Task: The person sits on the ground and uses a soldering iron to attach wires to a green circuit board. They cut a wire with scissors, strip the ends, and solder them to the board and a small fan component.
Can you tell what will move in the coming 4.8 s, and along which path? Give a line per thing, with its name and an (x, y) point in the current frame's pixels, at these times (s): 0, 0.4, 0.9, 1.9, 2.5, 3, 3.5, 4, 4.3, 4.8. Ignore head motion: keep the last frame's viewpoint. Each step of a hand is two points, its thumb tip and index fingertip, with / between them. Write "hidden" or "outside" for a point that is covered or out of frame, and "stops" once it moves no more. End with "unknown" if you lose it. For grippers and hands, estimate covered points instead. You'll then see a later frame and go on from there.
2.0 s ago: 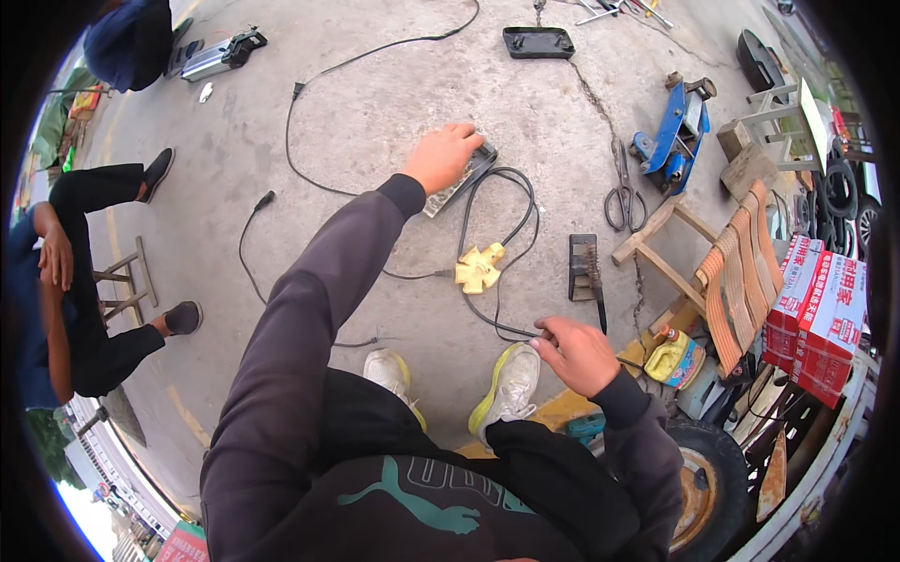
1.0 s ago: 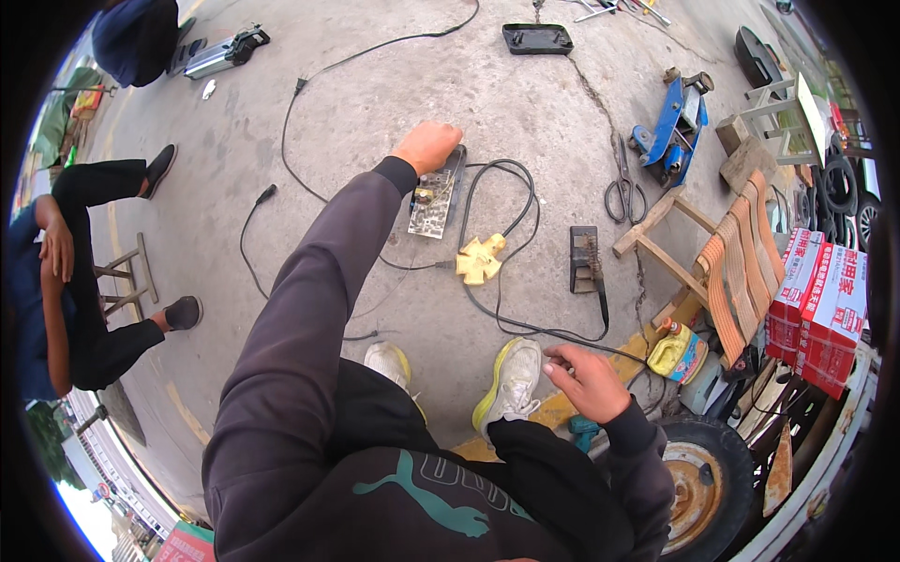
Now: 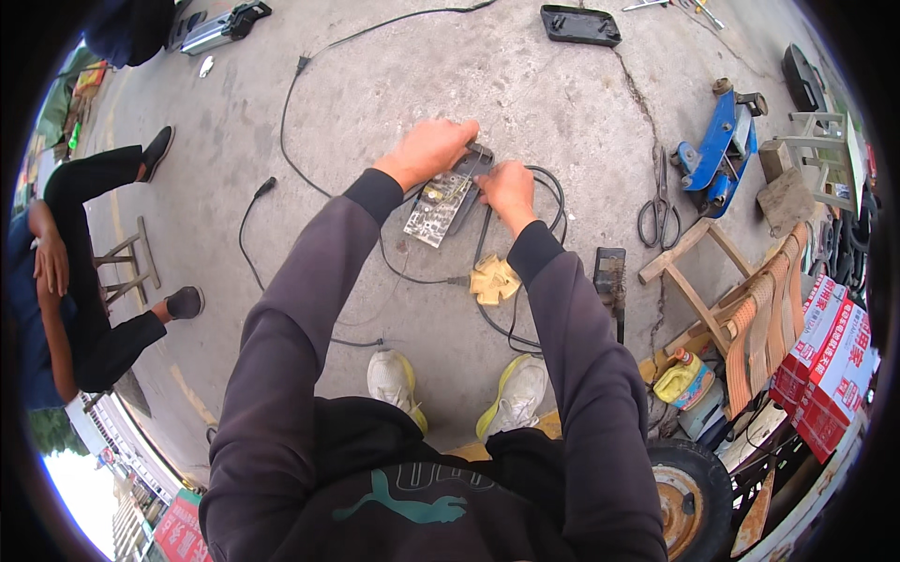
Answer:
green circuit board: (439, 208) (436, 203) (442, 197) (385, 171) (223, 155) (199, 168) (152, 136) (59, 203) (42, 274) (56, 263)
black plastic case half: (463, 190) (458, 177) (463, 175) (475, 167) (627, 125) stops
small black fan: (477, 157) (392, 172) (374, 174) (335, 181) hidden hidden hidden hidden hidden (81, 320)
wooden folding stool with orange straps: (759, 320) (759, 320) (759, 320) (759, 320) (759, 320) (759, 320) (759, 288) (860, 243) outside (395, 48)
thin solder wire: hidden (347, 327) (374, 314) (334, 284) (268, 283) (264, 320) (278, 293) (180, 303) (157, 316) (165, 319)
left hand: (462, 147)/(461, 137) (387, 179)/(386, 161) (438, 241)/(402, 187) (348, 195)/(352, 188) (182, 208)/(225, 182) (149, 229)/(193, 200) (121, 227)/(160, 175) (64, 289)/(84, 226) (49, 338)/(56, 266) (56, 331)/(72, 266)
right hand: (481, 175)/(489, 185) (479, 180)/(488, 186) (484, 178)/(486, 179) (505, 160)/(510, 165) (539, 181)/(550, 164) (632, 332)/(662, 311) (759, 342)/(754, 333) unknown

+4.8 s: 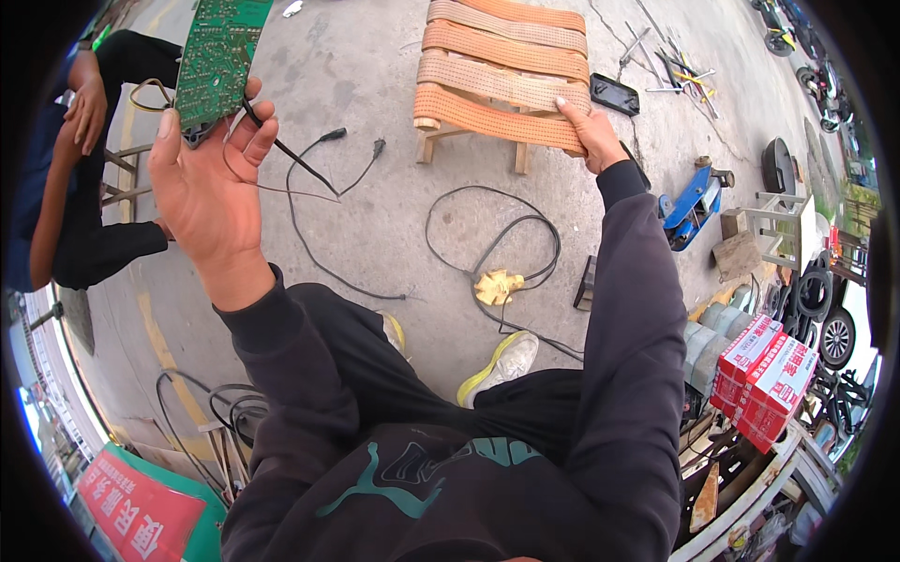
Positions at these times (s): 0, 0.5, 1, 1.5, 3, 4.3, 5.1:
green circuit board: (219, 53) (292, 94) (524, 172) (519, 155) (519, 156) (529, 157) (527, 157)
small black fan: (195, 133) (362, 184) (483, 233) (486, 199) (460, 122) stops
wooden folding stool with orange straps: (503, 70) (492, 137) (502, 142) stops
thin solder wire: (274, 188) (293, 261) hidden hidden hidden hidden hidden
left hand: (162, 120)/(223, 75) (190, 185)/(268, 140) (464, 199)/(516, 207) (459, 174)/(517, 190) (494, 221)/(484, 207) (520, 213)/(521, 215) (521, 212)/(522, 214)
right hand: (555, 102)/(553, 111) (551, 178)/(548, 177) (547, 215)/(551, 199) (529, 204)/(520, 194) (539, 189)/(530, 194) (544, 195)/(536, 200) (549, 196)/(537, 204)

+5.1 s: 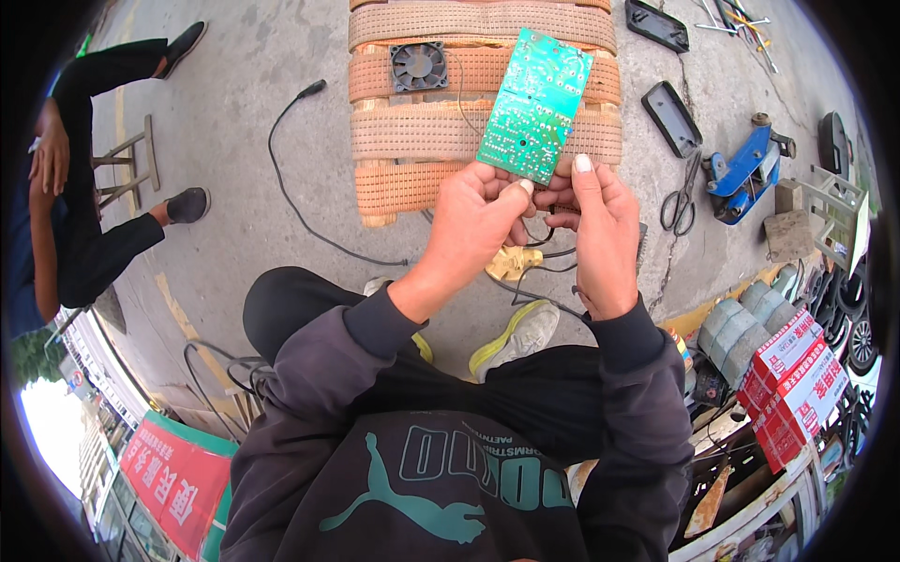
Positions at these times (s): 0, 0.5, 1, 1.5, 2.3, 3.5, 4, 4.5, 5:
green circuit board: (536, 105) (538, 105) (530, 83) (515, 57) outside (518, 128) stops
soldering iron: hidden hidden hidden hidden hidden hidden (633, 282) (619, 268) (704, 290)
thin solder wire: hidden hidden hidden (436, 199) (426, 148) (507, 202) (497, 198) (486, 285) (531, 295)
left hand: (527, 184)/(531, 183) (531, 195)/(525, 184) (493, 149)/(504, 132) (471, 21)/(465, 1) outside (482, 227)/(498, 208) (485, 220)/(473, 221) (492, 288)/(478, 297) (524, 327)/(514, 323)
right hand: (567, 163)/(551, 172) (556, 187)/(547, 171) (575, 170)/(570, 147) (573, 174)/(572, 149) (571, 200)/(572, 169) (662, 208)/(658, 176) (648, 319)/(626, 313) (625, 300)/(614, 290) (710, 345)/(710, 323)

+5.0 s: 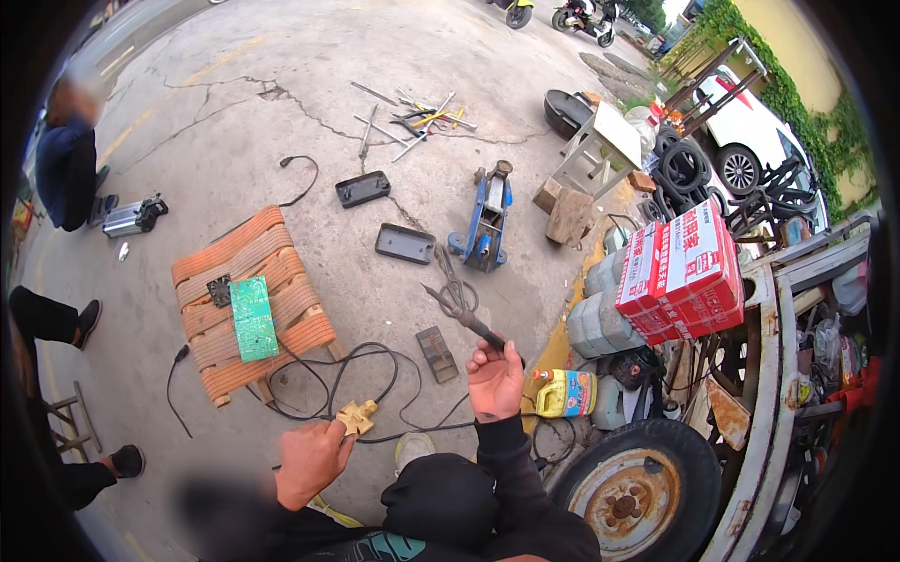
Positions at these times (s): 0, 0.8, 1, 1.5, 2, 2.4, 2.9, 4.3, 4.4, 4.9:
soldering iron: (471, 322) (334, 277) (298, 305) (285, 332) (354, 328) (355, 354) (351, 359) stops
thin solder wire: (302, 399) (317, 358) (323, 344) hidden hidden hidden hidden hidden hidden hidden
left hand: (353, 441)/(339, 439) (342, 398)/(334, 390) (312, 384)/(319, 367) (287, 349)/(302, 328) (336, 388)/(328, 363) (284, 378)/(279, 373) (277, 365)/(276, 363) (258, 366)/(253, 353) (258, 365)/(253, 352) (265, 353)/(259, 341)
right hand: (518, 346)/(498, 334) (371, 294)/(365, 276) (334, 326)/(324, 303) (312, 356)/(310, 328) (387, 338)/(371, 327) (387, 360)/(377, 351) (379, 365)/(373, 357) (367, 372)/(361, 362) stops

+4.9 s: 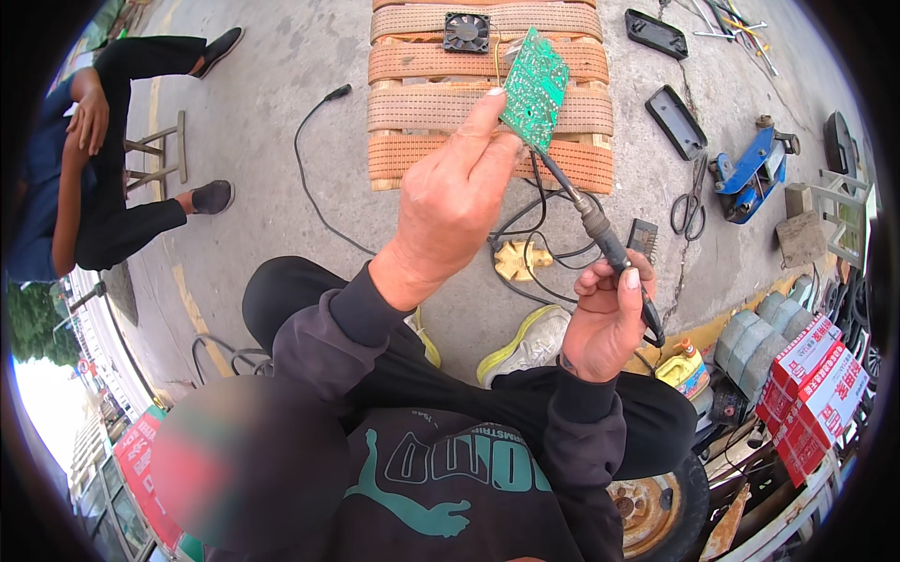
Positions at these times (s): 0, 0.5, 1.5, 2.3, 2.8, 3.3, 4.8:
green circuit board: (534, 89) (538, 92) (527, 102) (531, 103) (530, 104) (530, 104) (519, 102)
soldering iron: (602, 232) (589, 235) (553, 233) (557, 232) (559, 231) (562, 231) (548, 230)
left hand: (503, 155)/(511, 138) (502, 157)/(508, 138) (494, 176)/(499, 157) (498, 174)/(508, 156) (493, 175)/(503, 157) (493, 175)/(503, 156) (485, 176)/(487, 163)
right hand: (634, 277)/(628, 252) (614, 282)/(614, 257) (573, 274)/(570, 250) (576, 274)/(573, 250) (581, 274)/(577, 249) (583, 274)/(581, 249) (566, 263)/(565, 242)

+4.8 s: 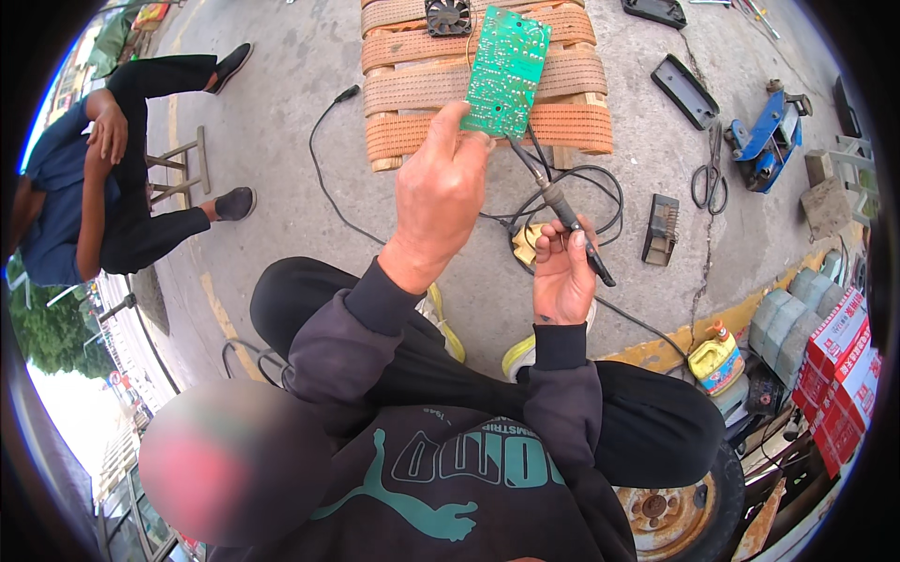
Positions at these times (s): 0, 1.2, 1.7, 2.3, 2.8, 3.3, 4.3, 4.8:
green circuit board: (505, 72) (498, 76) (498, 77) (487, 75) stops
soldering iron: (558, 204) (561, 197) (561, 197) (571, 206) (603, 209) (739, 267) (675, 267) (683, 242)
left hand: (482, 150)/(482, 136) (480, 151)/(478, 142) (473, 152)/(472, 148) (468, 181)/(463, 179) (474, 215)/(449, 211) (503, 218)/(476, 206) (474, 364)/(467, 364) (421, 279)/(423, 279)
right hand: (580, 236)/(577, 215) (584, 230)/(584, 208) (584, 228)/(583, 208) (605, 239)/(596, 217) (636, 250)/(630, 225) (762, 328)/(745, 304) (688, 297)/(679, 289) (690, 268)/(673, 252)

